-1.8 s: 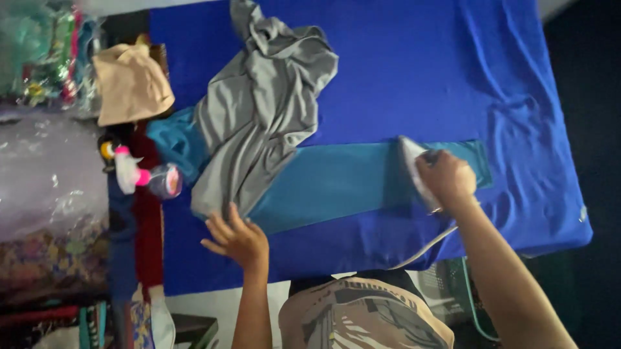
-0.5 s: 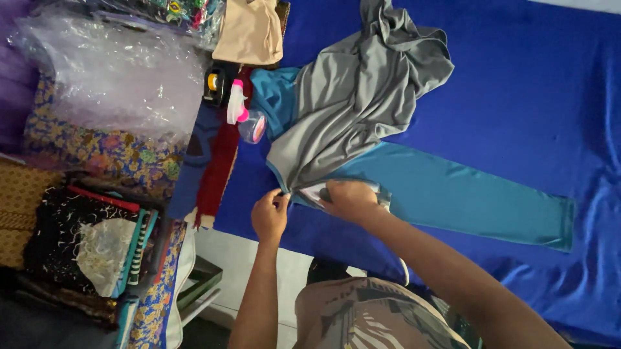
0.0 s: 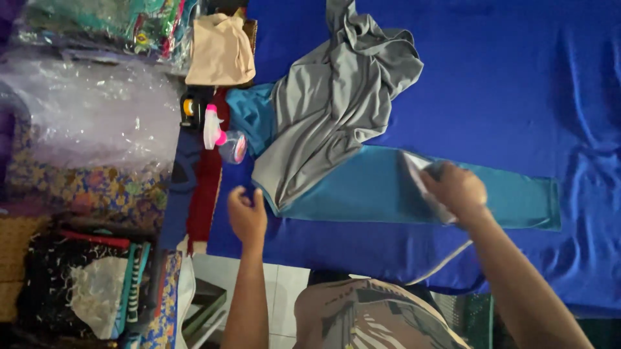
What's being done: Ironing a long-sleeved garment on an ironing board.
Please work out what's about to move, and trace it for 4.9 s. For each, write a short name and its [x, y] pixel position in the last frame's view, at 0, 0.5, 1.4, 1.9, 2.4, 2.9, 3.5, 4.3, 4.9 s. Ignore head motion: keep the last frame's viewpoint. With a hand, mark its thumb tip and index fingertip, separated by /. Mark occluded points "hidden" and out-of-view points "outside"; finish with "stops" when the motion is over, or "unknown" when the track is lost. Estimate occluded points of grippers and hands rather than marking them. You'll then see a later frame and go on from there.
corded clothes iron: [432, 186] [433, 192] [447, 182] [488, 197] [406, 203] [418, 170] [406, 173] [329, 205] [469, 194]
spray bottle with pink and white nozzle: [225, 141] [230, 136] [345, 197] [329, 202] [256, 189] [229, 165] stops
left hand: [260, 191]/[241, 187] [244, 127]/[230, 124] [356, 202]/[353, 192] [344, 204]/[337, 194] [277, 185]/[263, 183] [247, 156]/[214, 146] [255, 183]/[207, 179] [278, 203]/[264, 194] [399, 196]/[405, 171]
right hand: [420, 173]/[443, 175] [419, 185]/[438, 178] [438, 172]/[458, 170] [478, 184]/[501, 188] [386, 209]/[404, 202] [410, 157]/[429, 157] [394, 161]/[410, 157] [316, 213]/[328, 200] [465, 179]/[485, 186]

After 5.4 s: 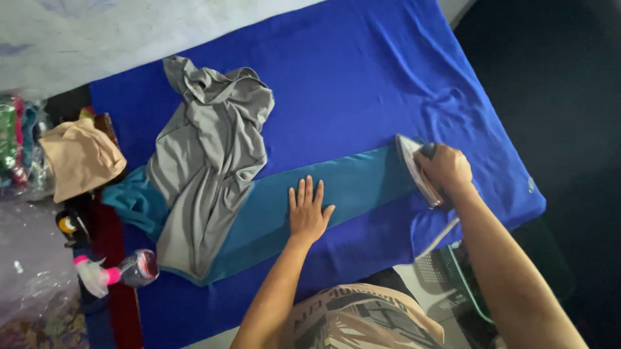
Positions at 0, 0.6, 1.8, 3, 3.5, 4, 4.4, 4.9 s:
corded clothes iron: [422, 172] [299, 195] [287, 193] [426, 168] [487, 112] [477, 126] [483, 132] [483, 132]
left hand: [332, 206]/[319, 180] [258, 244]/[236, 226] [204, 274]/[185, 261] [330, 205]/[315, 182] [332, 206]/[320, 186] [335, 210]/[321, 188] [285, 235]/[269, 216] [220, 272]/[217, 265]
right hand: [416, 154]/[433, 155] [285, 192]/[302, 179] [273, 187]/[289, 174] [419, 152]/[438, 154] [487, 116]/[493, 119] [478, 138]/[485, 137] [424, 180]/[430, 174] [403, 194]/[399, 187]

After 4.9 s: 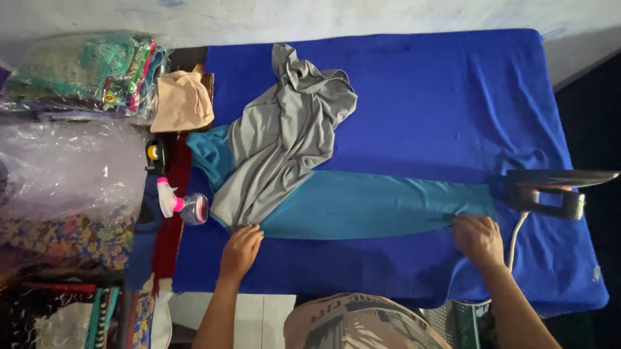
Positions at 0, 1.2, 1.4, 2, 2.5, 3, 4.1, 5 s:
grey and teal long-sleeved shirt: [296, 170] [283, 201] [288, 193] [285, 184] [315, 171] [331, 161] [333, 149] [325, 174]
left hand: [262, 240]/[262, 233] [267, 228]/[261, 227] [310, 189]/[309, 189] [276, 167]/[274, 171] [323, 114]/[321, 115] [345, 91]/[343, 91] [368, 132]/[367, 113] [322, 99]/[316, 96]
right hand: [456, 228]/[455, 220] [436, 231]/[436, 229] [438, 225]/[437, 221] [448, 235]/[447, 233] [484, 220]/[484, 221] [499, 218]/[508, 221] [494, 244]/[511, 252] [350, 108]/[354, 103]

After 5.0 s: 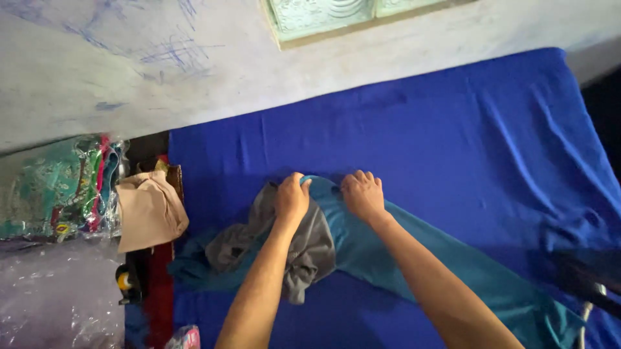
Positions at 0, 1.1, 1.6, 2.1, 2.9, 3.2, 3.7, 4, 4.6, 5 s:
corded clothes iron: [592, 279] [592, 279] [592, 279] [592, 279] [618, 260] [591, 249] [489, 284] [543, 295] [463, 279] [422, 267]
grey and teal long-sleeved shirt: [328, 238] [327, 227] [337, 213] [335, 209] [329, 210] stops
left hand: [309, 180]/[301, 176] [383, 206]/[363, 178] [504, 290]/[507, 260] [539, 301]/[551, 281] [553, 318]/[554, 279] [458, 275]/[460, 252] [409, 271]/[401, 247] [405, 274]/[395, 248] [376, 281]/[358, 250] [367, 279]/[352, 249]
right hand: [342, 189]/[345, 181] [414, 227]/[415, 212] [563, 315]/[590, 313] [572, 317]/[584, 318] outside [603, 268]/outside [489, 272]/[500, 280] [547, 279]/[568, 287] [453, 286]/[471, 274] [410, 268]/[425, 260]

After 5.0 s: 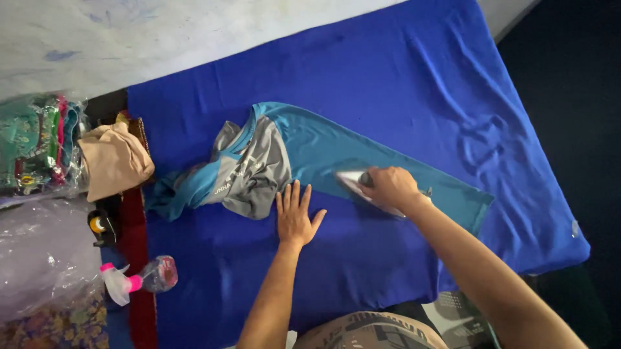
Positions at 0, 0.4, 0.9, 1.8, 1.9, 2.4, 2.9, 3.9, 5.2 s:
corded clothes iron: [371, 190] [384, 186] [467, 202] [319, 163] [318, 164] [301, 142] [284, 119] [331, 143] [319, 164]
left hand: [324, 210]/[308, 184] [324, 209]/[309, 185] [325, 208]/[310, 184] [256, 138]/[240, 122] [254, 124]/[236, 113] [263, 96]/[255, 93] [256, 92]/[250, 88] [291, 158]/[280, 141] [295, 196]/[281, 180]
right hand: [358, 187]/[372, 181] [375, 177]/[391, 178] [466, 185]/[486, 189] [308, 162]/[327, 156] [304, 161]/[323, 156] [289, 140]/[310, 138] [271, 111]/[290, 110] [322, 134]/[337, 130] [306, 148]/[322, 140]

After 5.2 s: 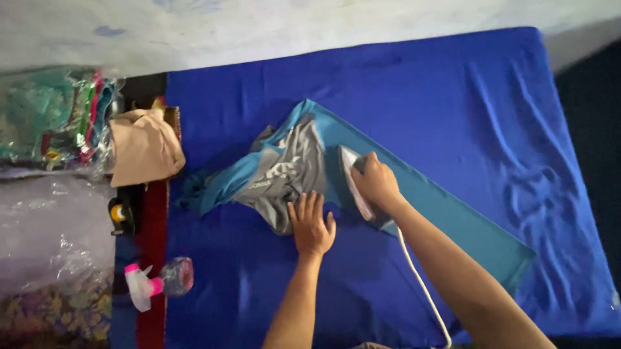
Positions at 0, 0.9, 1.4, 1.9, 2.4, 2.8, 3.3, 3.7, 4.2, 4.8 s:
corded clothes iron: [361, 186] [346, 176] [337, 138] [357, 198] [361, 167] [379, 201] [401, 204] [417, 196] [436, 214] [461, 229]
left hand: [331, 214]/[320, 194] [323, 214]/[320, 196] [323, 213]/[321, 196] [323, 211]/[322, 192] [323, 208]/[322, 191] [322, 209]/[326, 190] [323, 209]/[328, 190] [322, 209]/[328, 192] [323, 209]/[330, 192] [376, 232]/[377, 211]
right hand: [351, 168]/[368, 162] [338, 159]/[354, 153] [327, 116]/[343, 111] [351, 183]/[367, 177] [357, 145]/[373, 142] [377, 187]/[393, 188] [400, 189]/[418, 188] [418, 177]/[435, 180] [439, 195]/[455, 199] [464, 210]/[482, 215]

